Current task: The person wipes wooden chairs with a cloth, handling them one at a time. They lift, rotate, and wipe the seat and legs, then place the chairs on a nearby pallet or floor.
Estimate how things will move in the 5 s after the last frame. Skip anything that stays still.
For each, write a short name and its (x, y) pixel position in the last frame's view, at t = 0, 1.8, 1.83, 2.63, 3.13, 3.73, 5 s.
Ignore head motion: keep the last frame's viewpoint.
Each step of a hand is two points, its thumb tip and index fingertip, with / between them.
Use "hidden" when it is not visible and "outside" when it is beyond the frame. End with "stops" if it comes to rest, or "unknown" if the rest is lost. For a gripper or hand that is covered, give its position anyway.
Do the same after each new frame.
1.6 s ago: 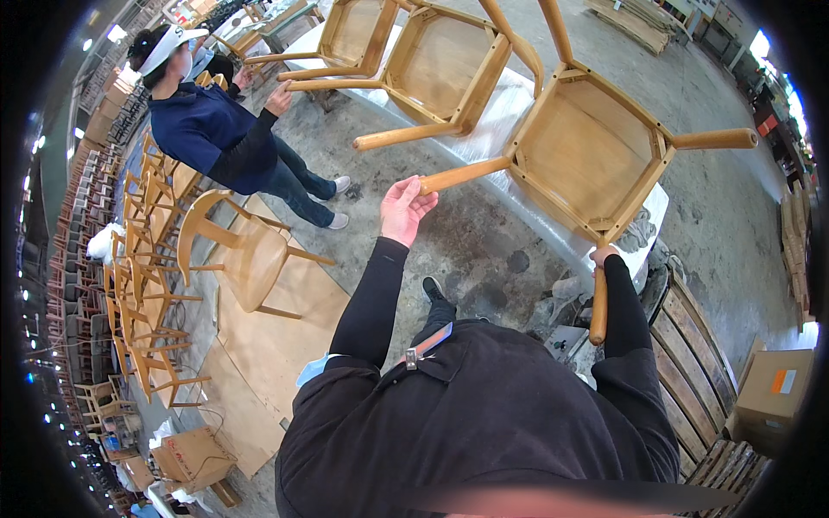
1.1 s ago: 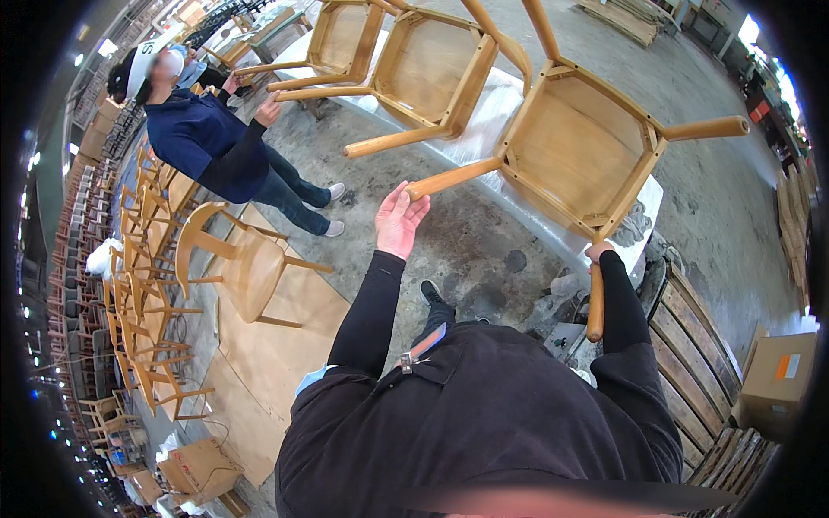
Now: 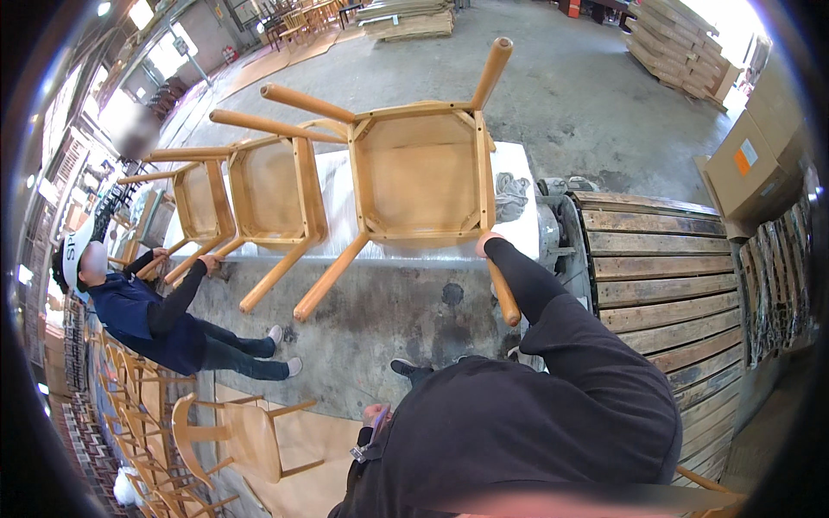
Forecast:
left hand: (389, 404)/(389, 414) (395, 428)/(389, 427) stops

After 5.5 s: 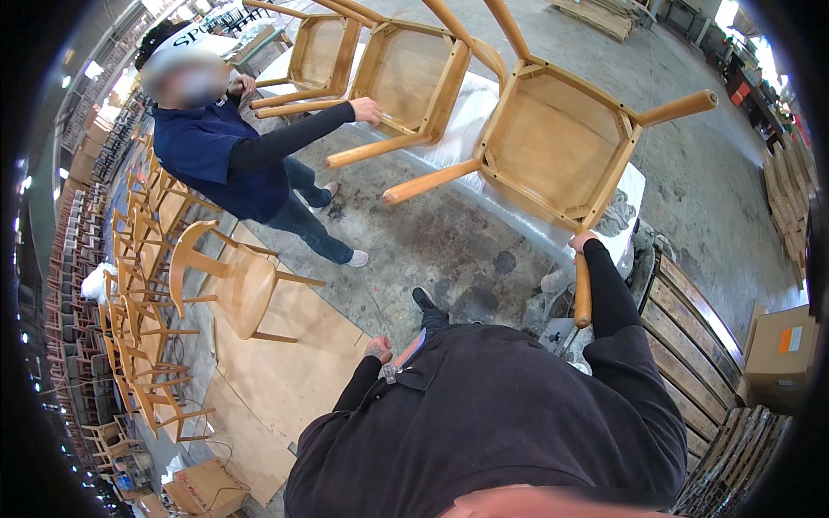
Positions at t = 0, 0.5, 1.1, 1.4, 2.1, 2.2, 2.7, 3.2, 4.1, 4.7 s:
left hand: (390, 353)/(392, 346) (398, 347)/(393, 343) (389, 351)/(390, 343) (389, 351)/(389, 344) (391, 351)/(392, 344) (392, 353)/(393, 345) (391, 351)/(392, 344) (388, 314)/(387, 311) (420, 211)/(430, 190) (417, 209)/(430, 191)
right hand: (570, 242)/(575, 245) (570, 243)/(576, 246) (568, 242)/(577, 245) (570, 242)/(578, 246) (571, 243)/(577, 246) (571, 243)/(577, 246) (572, 245)/(576, 247) (571, 246)/(577, 250) (581, 255)/(592, 258) (340, 228)/(339, 224)

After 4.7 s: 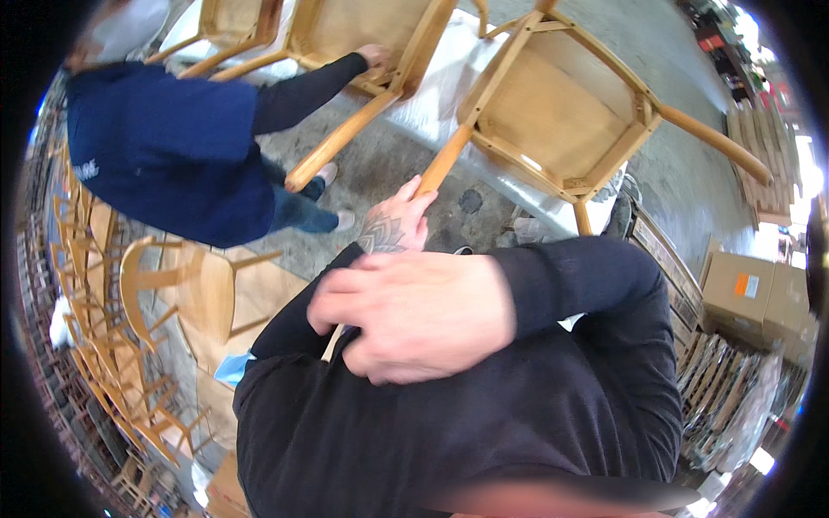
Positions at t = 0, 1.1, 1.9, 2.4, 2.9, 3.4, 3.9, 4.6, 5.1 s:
silver L-shaped hex key: hidden hidden (412, 105) (523, 118) (661, 143) (651, 144) (640, 164) (596, 195) (598, 195)
left hand: (417, 220)/(431, 194) (416, 226)/(428, 198) (425, 223)/(439, 194) (414, 223)/(428, 195) (395, 225)/(413, 190) (382, 216)/(387, 193) (379, 225)/(394, 195) (393, 223)/(407, 193) (397, 226)/(416, 190)
right hand: (386, 367)/(377, 353) (312, 303)/(318, 290) (424, 87)/(413, 86) (537, 108)/(534, 109) (666, 149)/(668, 149) (651, 140)/(655, 137) (643, 166)/(645, 166) (595, 204)/(596, 203) (592, 206)/(594, 203)

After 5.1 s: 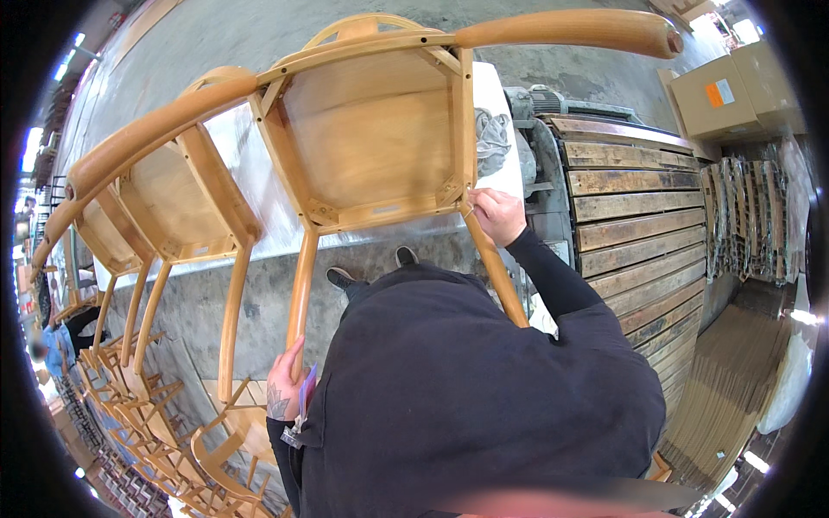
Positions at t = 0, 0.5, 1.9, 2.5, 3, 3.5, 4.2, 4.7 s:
silver L-shaped hex key: (473, 192) (442, 212) hidden hidden (314, 242) (293, 216) (257, 171) (244, 138)
right hand: (473, 209)/(472, 205) (450, 235)/(445, 231) (353, 256)/(348, 255) (352, 253)/(349, 251) (330, 250)/(325, 249) (317, 234)/(313, 233) (262, 171)/(251, 169) (258, 146)/(251, 145)

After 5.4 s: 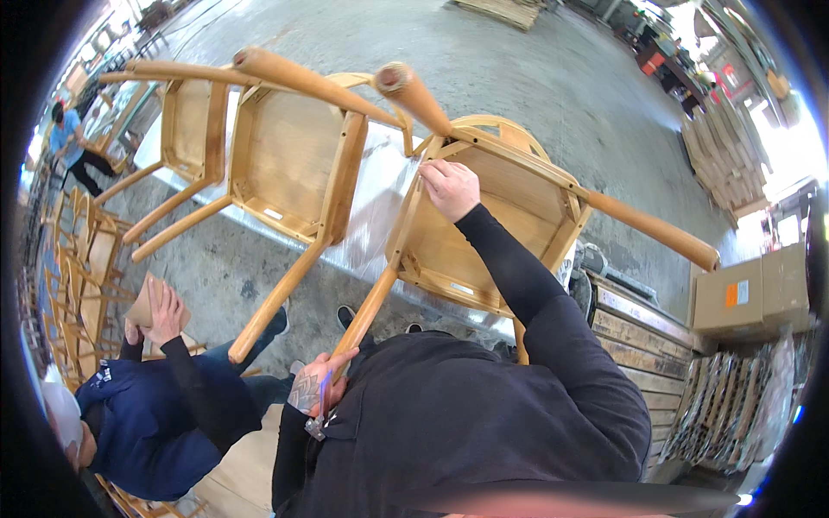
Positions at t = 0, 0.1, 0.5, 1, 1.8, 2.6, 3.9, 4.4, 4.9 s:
silver L-shaped hex key: (422, 168) (420, 162) (426, 159) (491, 141) (470, 144) hidden hidden hidden hidden
right hand: (426, 180)/(424, 174) (422, 177)/(421, 173) (429, 169)/(430, 165) (492, 138)/(489, 132) (475, 141)/(474, 137) (551, 140)/(549, 138) stops

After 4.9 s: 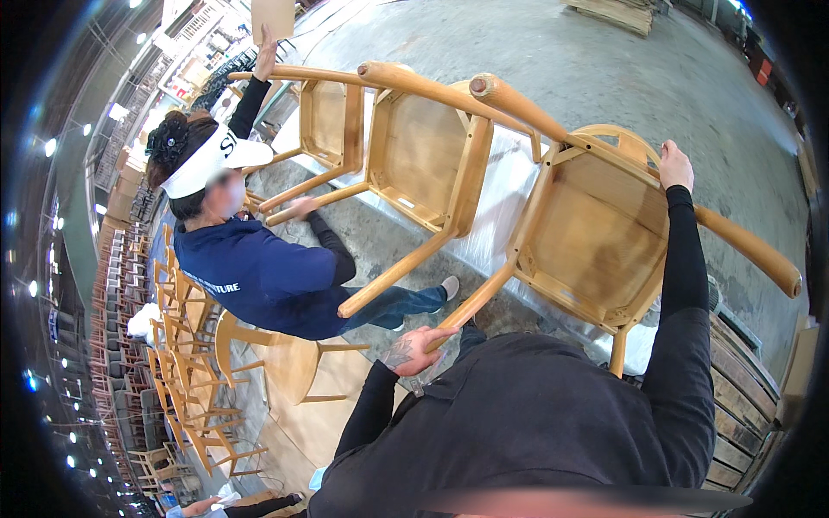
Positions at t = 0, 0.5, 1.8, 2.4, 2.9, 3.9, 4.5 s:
silver L-shaped hex key: hidden hidden hidden hidden hidden (658, 299) (631, 436)
left hand: (442, 356)/(456, 329) (438, 358)/(455, 330) (442, 357)/(457, 329) (438, 356)/(456, 332) (441, 356)/(457, 330) (382, 366)/(378, 360) (385, 444)/(386, 437)
right hand: (663, 144)/(665, 146) (664, 144)/(666, 145) (663, 145)/(665, 145) (664, 145)/(666, 144) (663, 146)/(665, 146) (666, 299)/(662, 290) (625, 431)/(622, 422)

